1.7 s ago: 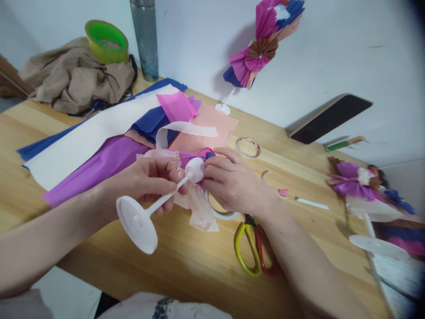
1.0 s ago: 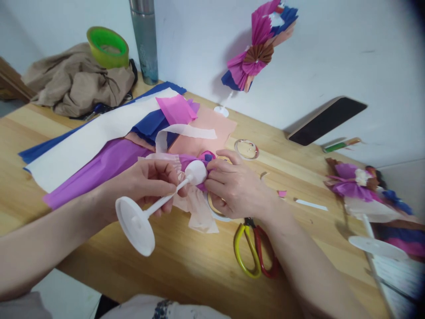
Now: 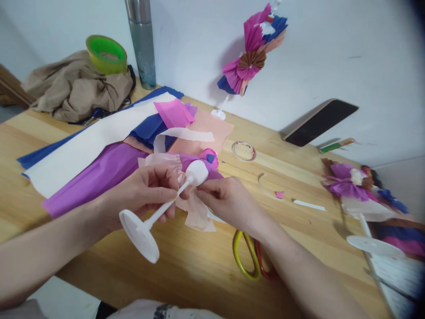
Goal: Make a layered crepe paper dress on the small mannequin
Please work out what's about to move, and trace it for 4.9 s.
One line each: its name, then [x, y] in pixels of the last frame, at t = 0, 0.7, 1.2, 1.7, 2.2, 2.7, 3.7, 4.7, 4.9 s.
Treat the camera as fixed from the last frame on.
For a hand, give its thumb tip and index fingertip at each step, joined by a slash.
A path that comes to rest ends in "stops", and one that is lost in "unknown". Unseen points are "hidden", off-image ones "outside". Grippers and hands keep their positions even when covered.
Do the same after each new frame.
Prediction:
small white mannequin with pink, purple and cream crepe paper dress: [196, 174] [198, 176] [199, 170] [199, 171] [203, 173] [206, 173] [201, 168] stops
left hand: [182, 194]/[173, 192] [191, 198]/[180, 195] [189, 196]/[177, 194] [193, 203]/[180, 200] [186, 212]/[185, 211] [187, 214]/[188, 212] [190, 209]/[186, 204] [186, 210]/[186, 207] [186, 210]/[187, 207]
right hand: [197, 191]/[200, 204] [191, 196]/[200, 212] [200, 192]/[210, 207] [207, 185]/[212, 196] [210, 178]/[206, 187] [214, 178]/[209, 188] [212, 179]/[212, 185] [213, 180]/[216, 194] [210, 183]/[219, 200]

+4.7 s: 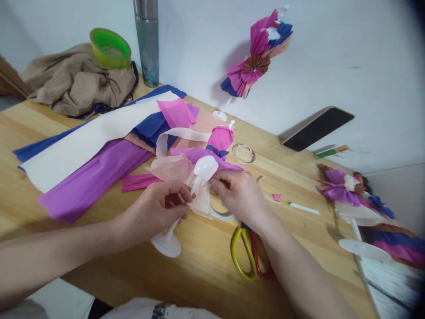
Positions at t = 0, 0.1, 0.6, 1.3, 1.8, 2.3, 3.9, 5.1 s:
small white mannequin with pink, purple and cream crepe paper dress: [205, 168] [205, 170] [201, 170] [237, 182] [252, 188] [252, 190] [238, 191] [243, 188]
left hand: [187, 209]/[188, 206] [188, 209]/[188, 206] [188, 204]/[192, 208] [197, 169]/[197, 166] [225, 166]/[226, 172] [218, 171]/[222, 172] [202, 180]/[204, 190] [218, 196]/[231, 194]
right hand: [214, 180]/[217, 195] [211, 183]/[220, 200] [192, 185]/[200, 197] [237, 193]/[247, 204] [253, 192]/[252, 202] [260, 198]/[259, 205] [235, 197]/[233, 197] unknown

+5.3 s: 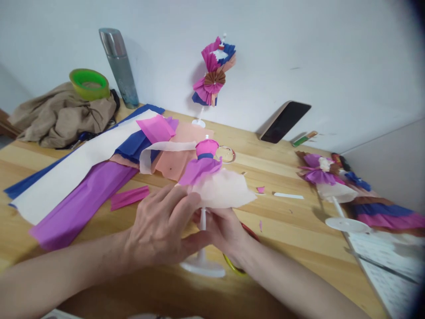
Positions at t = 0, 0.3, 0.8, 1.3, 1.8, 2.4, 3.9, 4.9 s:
small white mannequin with pink, purple and cream crepe paper dress: [207, 182] [207, 180] [203, 185] [195, 191] [208, 202] [209, 197] [222, 198] [214, 199]
left hand: [205, 219]/[204, 202] [177, 185]/[182, 186] [189, 219]/[187, 233] [203, 235]/[201, 243] [216, 245]/[204, 251] [213, 238]/[208, 251] [219, 248]/[214, 265] [215, 242]/[209, 251]
right hand: [201, 203]/[197, 194] [199, 198]/[200, 193] [194, 202]/[195, 199] [194, 205]/[188, 202] [232, 195]/[221, 194] [229, 190]/[231, 195] [223, 178]/[221, 178] [242, 208]/[243, 194]

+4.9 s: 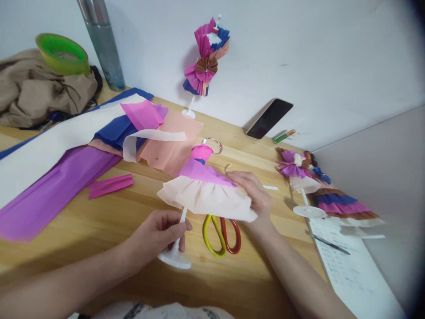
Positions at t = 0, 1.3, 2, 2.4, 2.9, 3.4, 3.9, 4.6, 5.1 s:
right hand: [223, 195]/[225, 182] [205, 192]/[207, 187] [204, 191]/[205, 192] [205, 182]/[203, 184] [202, 179]/[206, 184] [205, 178]/[208, 184] [204, 180]/[207, 185] [202, 178]/[206, 185] [199, 180]/[200, 187]

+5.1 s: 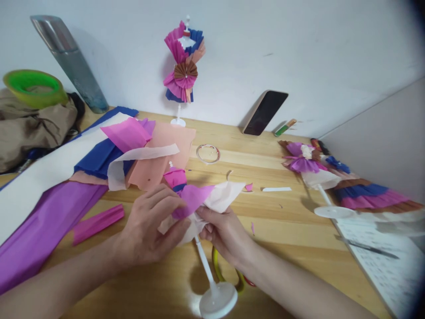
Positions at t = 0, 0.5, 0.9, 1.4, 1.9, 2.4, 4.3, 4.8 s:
small white mannequin with pink, purple and cream crepe paper dress: [190, 208] [193, 211] [193, 212] [192, 207] [193, 209] [193, 207] [194, 207] [201, 208]
left hand: [187, 215]/[189, 215] [187, 216]/[196, 224] [183, 214]/[190, 225] [187, 204]/[190, 208] [178, 188]/[180, 196] [187, 192]/[189, 200] [179, 206]/[190, 213] [182, 211]/[196, 212]
right hand: [194, 206]/[199, 212] [203, 206]/[202, 214] [213, 204]/[200, 221] [191, 210]/[196, 210] [197, 216]/[190, 204] [193, 201]/[188, 198] [208, 282]/[220, 304] [204, 203]/[199, 190]

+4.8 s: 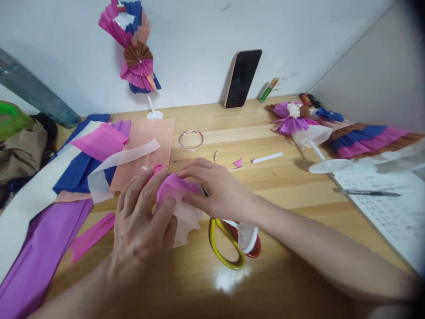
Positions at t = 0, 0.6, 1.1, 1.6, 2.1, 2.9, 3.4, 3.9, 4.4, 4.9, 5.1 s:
small white mannequin with pink, purple and cream crepe paper dress: [181, 200] [185, 194] [184, 194] [184, 193] [183, 195] [179, 191] [178, 189] stops
left hand: [164, 208]/[175, 206] [170, 199]/[182, 192] [172, 195]/[181, 186] [167, 194]/[180, 186] [165, 194]/[176, 189] [164, 188]/[174, 184] [171, 182]/[178, 182] [171, 179]/[178, 187] [168, 179]/[183, 162] [178, 179]/[188, 166] [182, 185]/[177, 162]
right hand: [185, 195]/[177, 183] [190, 176]/[186, 182] [187, 179]/[181, 184] [185, 177]/[182, 181] [185, 179]/[182, 181] [196, 177]/[187, 178] [192, 179]/[183, 181] [199, 176]/[187, 176] [183, 199]/[169, 158] [186, 185]/[180, 175] [187, 183]/[182, 177]

